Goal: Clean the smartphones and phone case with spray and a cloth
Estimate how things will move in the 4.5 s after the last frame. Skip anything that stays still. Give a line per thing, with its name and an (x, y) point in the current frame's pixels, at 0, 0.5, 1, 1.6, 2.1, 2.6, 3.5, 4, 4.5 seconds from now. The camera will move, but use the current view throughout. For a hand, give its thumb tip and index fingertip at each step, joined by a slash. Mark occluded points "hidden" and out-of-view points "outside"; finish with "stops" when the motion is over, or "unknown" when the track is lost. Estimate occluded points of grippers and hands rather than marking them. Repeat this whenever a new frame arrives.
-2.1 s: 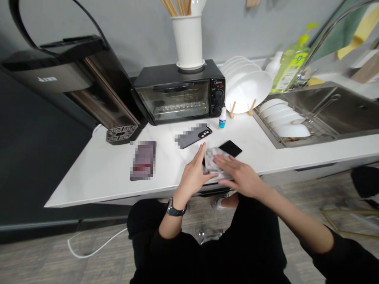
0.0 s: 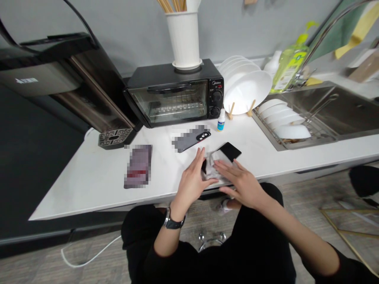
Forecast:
grey cleaning cloth: (216, 165) (214, 166) (215, 158) (222, 156) (225, 150) (226, 149) (211, 168) (217, 165) (218, 158)
right hand: (217, 188)/(212, 164) (214, 191)/(209, 167) (209, 190)/(210, 159) (218, 176)/(217, 155) (224, 165)/(221, 151) (225, 165)/(224, 148) (210, 187)/(205, 166) (217, 181)/(215, 157) (215, 185)/(215, 154)

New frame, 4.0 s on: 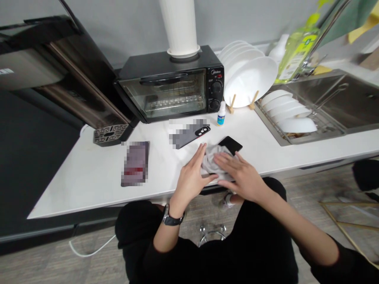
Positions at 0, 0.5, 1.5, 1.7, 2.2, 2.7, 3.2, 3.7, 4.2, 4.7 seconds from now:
grey cleaning cloth: (216, 161) (216, 154) (212, 158) (221, 150) (224, 144) (217, 148) (211, 162) (211, 159) (222, 147) (225, 142)
left hand: (215, 174)/(206, 142) (215, 174)/(206, 142) (207, 174)/(203, 144) (209, 175)/(203, 143) (209, 175)/(203, 143) (210, 172)/(202, 142) (210, 173)/(203, 143) (211, 173)/(204, 143) (215, 175)/(207, 144) (215, 175)/(206, 143)
right hand: (215, 178)/(213, 153) (214, 182)/(213, 150) (209, 185)/(209, 155) (211, 185)/(213, 151) (214, 178)/(213, 150) (213, 173)/(214, 147) (214, 182)/(213, 153) (215, 186)/(211, 155) (213, 178)/(211, 151) (216, 176)/(215, 149)

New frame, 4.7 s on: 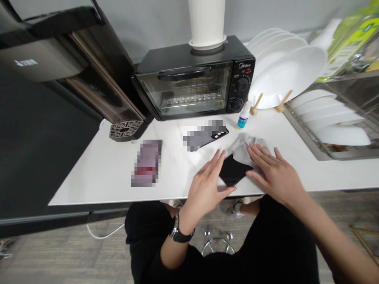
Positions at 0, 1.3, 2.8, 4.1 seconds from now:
grey cleaning cloth: (249, 151) (224, 152) (222, 161) (266, 146)
black smartphone: (238, 167) (219, 159) (218, 169) (203, 142)
left hand: (233, 188)/(226, 151) (216, 166)/(214, 161) (215, 185)/(210, 181) (188, 156)/(197, 146)
right hand: (234, 190)/(236, 158) (214, 196)/(223, 152) (223, 207)/(218, 169) (215, 149)/(214, 126)

